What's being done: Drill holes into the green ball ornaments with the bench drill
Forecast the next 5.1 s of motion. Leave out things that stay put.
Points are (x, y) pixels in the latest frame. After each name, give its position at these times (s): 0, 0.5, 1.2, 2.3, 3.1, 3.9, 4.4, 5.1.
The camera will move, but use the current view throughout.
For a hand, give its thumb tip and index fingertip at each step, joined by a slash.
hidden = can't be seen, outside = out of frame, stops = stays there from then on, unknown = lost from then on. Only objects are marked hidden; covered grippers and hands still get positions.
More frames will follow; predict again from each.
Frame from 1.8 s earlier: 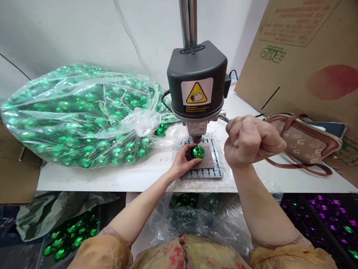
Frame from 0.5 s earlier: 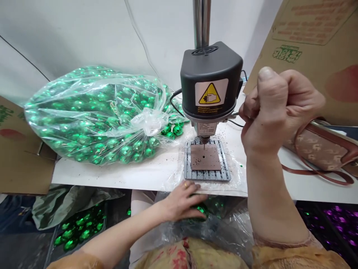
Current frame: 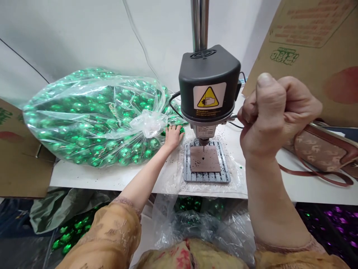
green ball ornament: (180, 130) (198, 150) (206, 156) (207, 155) (207, 156) hidden hidden hidden
green ball ornament: (170, 136) (170, 136) (170, 136) (170, 136) (170, 136) (168, 136) (188, 147) (201, 154)
left hand: (183, 132)/(183, 128) (197, 149)/(195, 141) (209, 162)/(203, 148) (210, 163)/(203, 149) (210, 161)/(202, 148) (175, 139)/(175, 135) (190, 144)/(187, 135) (205, 160)/(200, 146)
right hand: (263, 79)/(265, 114) (266, 78)/(264, 116) (265, 82)/(268, 121) (254, 130)/(261, 152) (261, 103)/(266, 136) (265, 90)/(264, 126) (264, 93)/(268, 129) (265, 96)/(270, 129)

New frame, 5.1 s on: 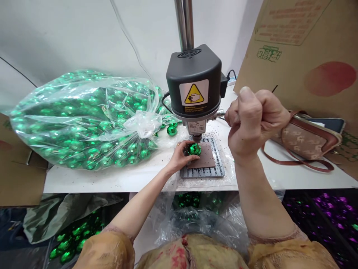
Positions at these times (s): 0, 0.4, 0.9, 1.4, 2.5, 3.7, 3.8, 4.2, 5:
green ball ornament: (195, 150) (199, 152) (199, 151) (199, 151) (199, 152) (197, 210) (193, 213) hidden hidden
green ball ornament: (172, 130) (172, 130) (172, 130) (172, 130) (172, 130) (172, 130) (172, 130) (173, 129) (193, 149)
left hand: (200, 156)/(194, 143) (205, 159)/(198, 145) (204, 159)/(197, 145) (204, 159)/(197, 145) (204, 159)/(197, 145) (197, 223)/(207, 215) (191, 198)/(197, 188) (179, 133)/(177, 126) (198, 154)/(193, 142)
right hand: (243, 91)/(251, 121) (243, 94)/(252, 125) (240, 116)/(248, 139) (235, 128)/(244, 146) (238, 121)/(246, 143) (241, 71)/(248, 104) (241, 74)/(247, 105) (241, 74)/(245, 107) (244, 74)/(245, 107)

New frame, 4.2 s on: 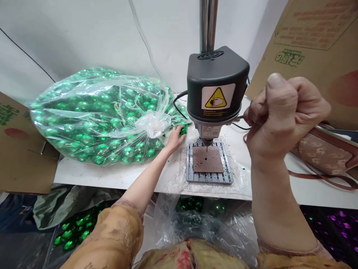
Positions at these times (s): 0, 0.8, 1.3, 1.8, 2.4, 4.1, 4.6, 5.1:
green ball ornament: (182, 130) (204, 152) (207, 155) (209, 154) (209, 154) hidden hidden hidden
green ball ornament: hidden (184, 132) (184, 132) (184, 132) (184, 132) (187, 131) (204, 149) (208, 151)
left hand: (187, 134)/(186, 127) (206, 157)/(202, 145) (211, 161)/(207, 148) (213, 160)/(205, 148) (212, 161)/(205, 149) (191, 128)/(187, 127) (203, 147)/(199, 142) (206, 154)/(201, 145)
right hand: (273, 77)/(272, 114) (277, 78)/(271, 114) (277, 80)/(271, 115) (273, 90)/(274, 127) (262, 128)/(264, 150) (274, 86)/(271, 122) (275, 89)/(270, 124) (275, 94)/(276, 131)

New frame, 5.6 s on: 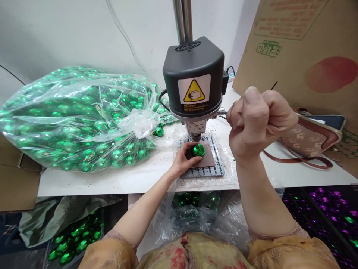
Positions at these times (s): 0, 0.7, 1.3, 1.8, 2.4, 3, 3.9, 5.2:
green ball ornament: (199, 151) (198, 150) (199, 150) (194, 199) hidden hidden hidden hidden
green ball ornament: (159, 132) (159, 132) (159, 132) (159, 132) (160, 131) (183, 147) (195, 150) (198, 151)
left hand: (202, 157)/(197, 144) (203, 157)/(196, 145) (203, 157)/(196, 145) (206, 206)/(204, 191) (164, 132)/(166, 128) (188, 149)/(184, 138) (197, 152)/(194, 141) (203, 157)/(196, 145)
right hand: (249, 91)/(256, 126) (241, 123)/(248, 144) (239, 124)/(247, 146) (246, 70)/(251, 107) (247, 72)/(251, 107) (247, 74)/(250, 110) (249, 75)/(254, 114) (238, 129)/(246, 147)

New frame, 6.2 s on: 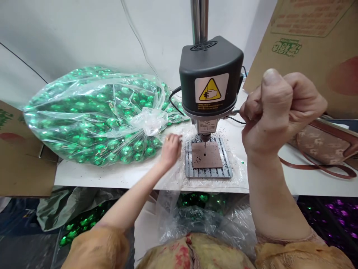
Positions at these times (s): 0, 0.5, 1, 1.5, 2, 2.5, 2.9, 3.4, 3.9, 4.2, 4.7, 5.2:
green ball ornament: hidden (169, 128) (193, 146) (199, 149) (202, 149) (204, 150) (206, 151) (206, 151) (207, 151) (206, 151) (205, 204) hidden
left hand: (181, 141)/(183, 138) (179, 126)/(175, 122) (194, 147)/(194, 138) (203, 154)/(204, 141) (206, 156)/(200, 142) (209, 156)/(200, 143) (212, 157)/(204, 144) (211, 157)/(203, 144) (211, 157)/(203, 144) (212, 157)/(204, 144) (213, 223)/(210, 200) (183, 129)/(185, 123)
right hand: (269, 74)/(267, 111) (267, 76)/(268, 118) (269, 76)/(267, 116) (270, 83)/(271, 120) (269, 84)/(269, 120) (269, 91)/(259, 118) (266, 96)/(273, 129) (261, 115)/(266, 141) (253, 132)/(258, 148) (261, 113)/(266, 140) (267, 75)/(268, 111) (269, 79)/(271, 117)

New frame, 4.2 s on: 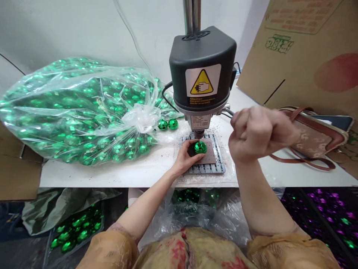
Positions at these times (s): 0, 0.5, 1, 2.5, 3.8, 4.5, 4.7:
green ball ornament: (200, 148) (198, 200) hidden hidden hidden hidden hidden
green ball ornament: (173, 124) (173, 124) (174, 122) (202, 148) (196, 155) hidden hidden
left hand: (206, 154)/(197, 141) (207, 218)/(204, 196) (178, 126)/(179, 120) (206, 156)/(198, 142) (202, 160)/(192, 148) (172, 122)/(171, 123) (172, 124)/(169, 121)
right hand: (252, 109)/(257, 137) (259, 69)/(259, 107) (261, 73)/(262, 114) (258, 100)/(259, 130) (258, 72)/(263, 110) (262, 75)/(257, 115) (262, 76)/(260, 118)

